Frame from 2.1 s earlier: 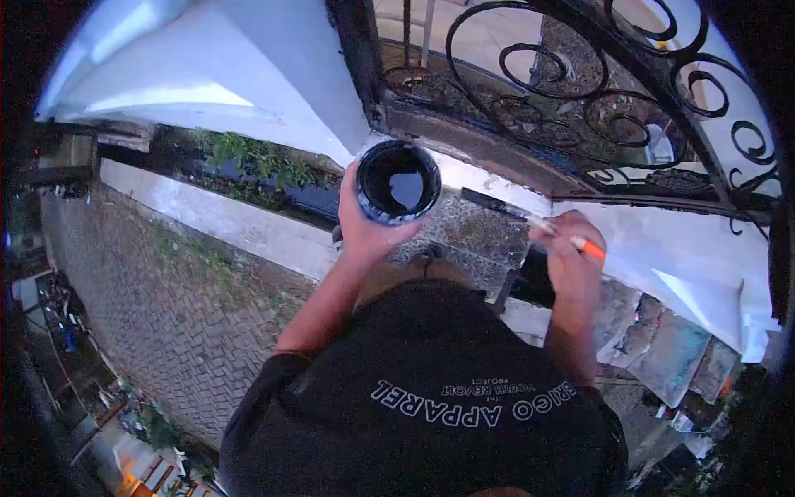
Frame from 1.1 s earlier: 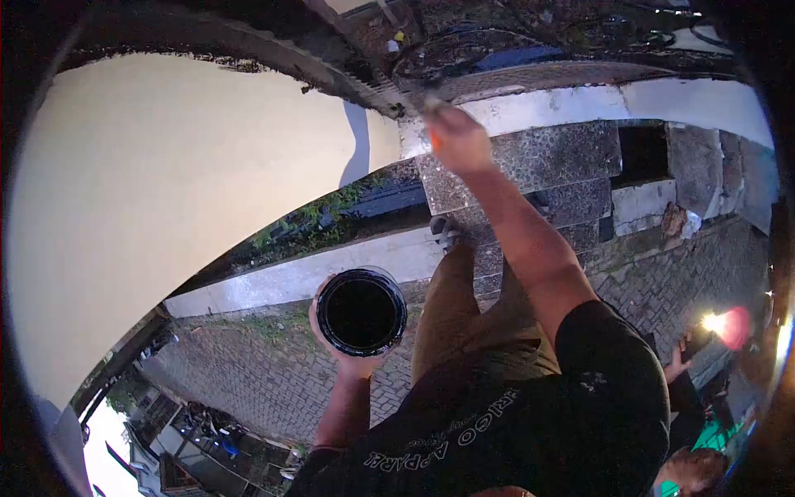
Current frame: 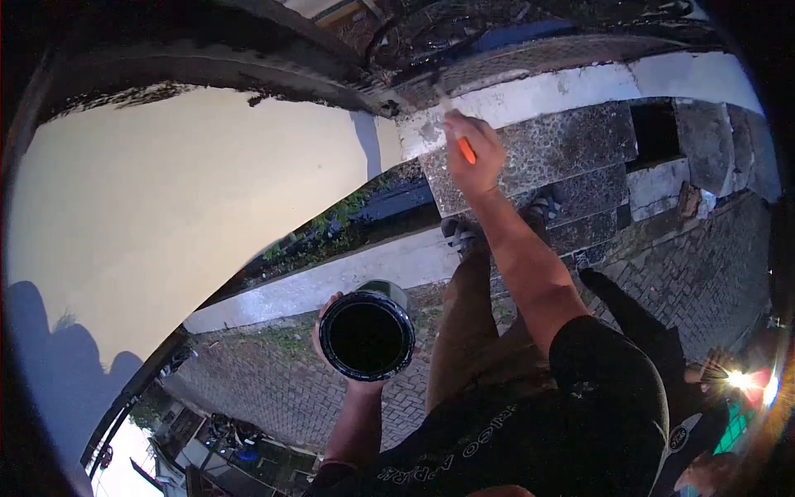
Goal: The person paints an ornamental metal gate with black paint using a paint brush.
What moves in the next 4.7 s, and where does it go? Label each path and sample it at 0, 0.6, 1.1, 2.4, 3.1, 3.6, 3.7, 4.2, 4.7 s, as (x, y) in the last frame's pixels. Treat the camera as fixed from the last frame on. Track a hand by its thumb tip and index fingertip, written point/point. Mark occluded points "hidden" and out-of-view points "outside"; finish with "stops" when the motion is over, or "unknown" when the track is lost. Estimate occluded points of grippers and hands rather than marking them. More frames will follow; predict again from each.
open can of black paint: (366, 332) (385, 338) (401, 332) (409, 311) (397, 310) (389, 309) (385, 309) (399, 303) (404, 310)
paint brush with orange-tipped handle: (452, 119) (420, 93) (438, 98) (445, 121) (441, 97) (435, 102) (425, 103) (445, 126) (407, 121)
left hand: (419, 351)/(324, 313) (417, 357)/(345, 322) (444, 357)/(359, 314) (456, 335)/(371, 281) unknown
right hand: (450, 127)/(453, 121) (418, 94)/(414, 88) (462, 98)/(454, 97) (466, 122)/(456, 120) (441, 98)/(437, 95) (434, 117)/(434, 110) (428, 116)/(427, 109) (445, 143)/(443, 134) (418, 146)/(400, 132)

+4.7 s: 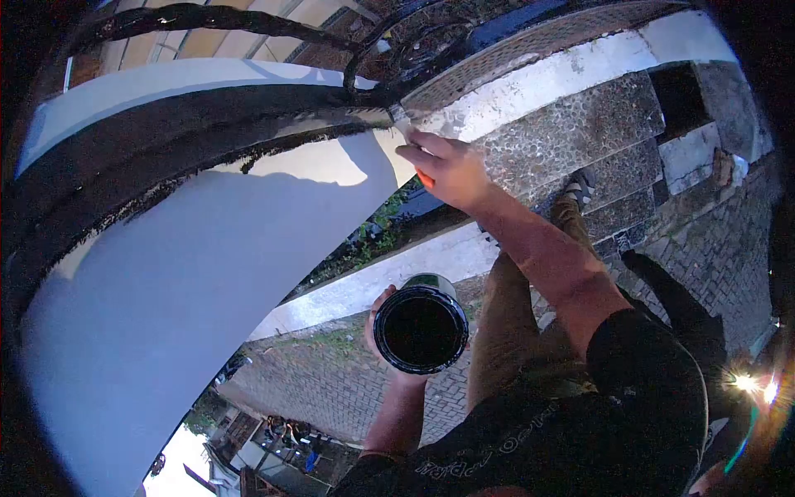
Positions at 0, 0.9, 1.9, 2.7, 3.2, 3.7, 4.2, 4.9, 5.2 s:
open can of black paint: (421, 327) (418, 335) (460, 366) (408, 395) (416, 436) outside outside (657, 457) (727, 353)
paint brush with orange-tipped handle: (409, 139) (444, 84) (561, 55) (498, 39) (693, 231) hidden outside hidden hidden
left hand: (464, 351)/(378, 309) (462, 356)/(372, 318) (510, 389)/(403, 361) (463, 419)/(355, 387) (476, 453)/(341, 414) (500, 475)/outside (462, 476)/outside (641, 423)/outside (735, 370)/(683, 367)
right hand: (424, 162)/(402, 152) (458, 97)/(440, 89) (565, 49)/(566, 46) (495, 32)/(491, 29) (717, 233)/(707, 216) unknown

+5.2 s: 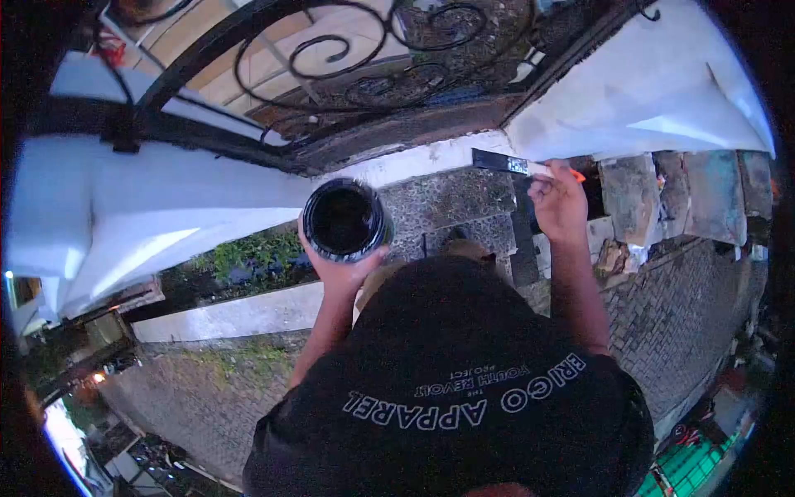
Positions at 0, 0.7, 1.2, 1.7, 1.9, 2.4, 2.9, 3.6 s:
open can of black paint: (345, 220) (349, 211) (371, 201) (384, 207) (377, 212) (379, 218) (366, 221) (363, 196)
paint brush with orange-tipped handle: (528, 168) (503, 157) (482, 128) (450, 137) (522, 124) (441, 132) (394, 147) (390, 187)
left hand: (385, 251)/(305, 210) (374, 241)/(358, 209) (387, 221)/(373, 196) (393, 227)/(368, 194) (386, 232)/(359, 199) (389, 236)/(361, 206) (380, 240)/(350, 210) (372, 208)/(347, 189)
right hand: (558, 166)/(550, 162) (518, 163)/(513, 160) (477, 130)/(478, 127) (447, 138)/(448, 137) (522, 126)/(521, 122) (440, 134)/(440, 132) (394, 148)/(394, 147) (397, 179)/(396, 177)

